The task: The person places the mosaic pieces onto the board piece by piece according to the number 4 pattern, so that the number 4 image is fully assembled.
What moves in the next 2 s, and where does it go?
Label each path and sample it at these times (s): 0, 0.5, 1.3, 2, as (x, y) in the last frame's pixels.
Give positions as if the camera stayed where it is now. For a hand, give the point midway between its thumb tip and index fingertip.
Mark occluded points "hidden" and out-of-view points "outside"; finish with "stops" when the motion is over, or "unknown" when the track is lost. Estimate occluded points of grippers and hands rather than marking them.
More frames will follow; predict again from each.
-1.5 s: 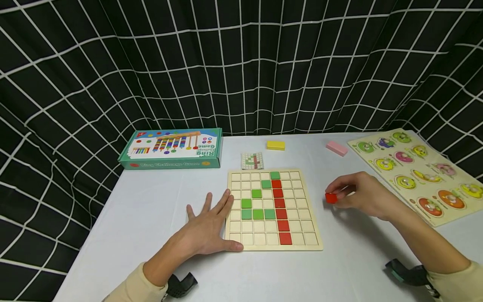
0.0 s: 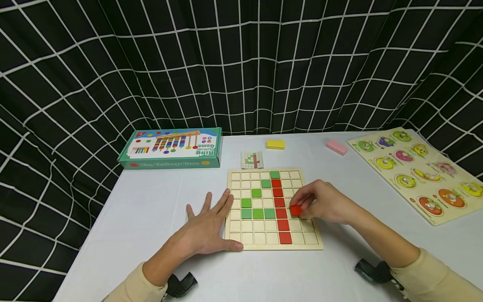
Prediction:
right hand: (302, 213) (300, 215) (299, 215) (331, 180)

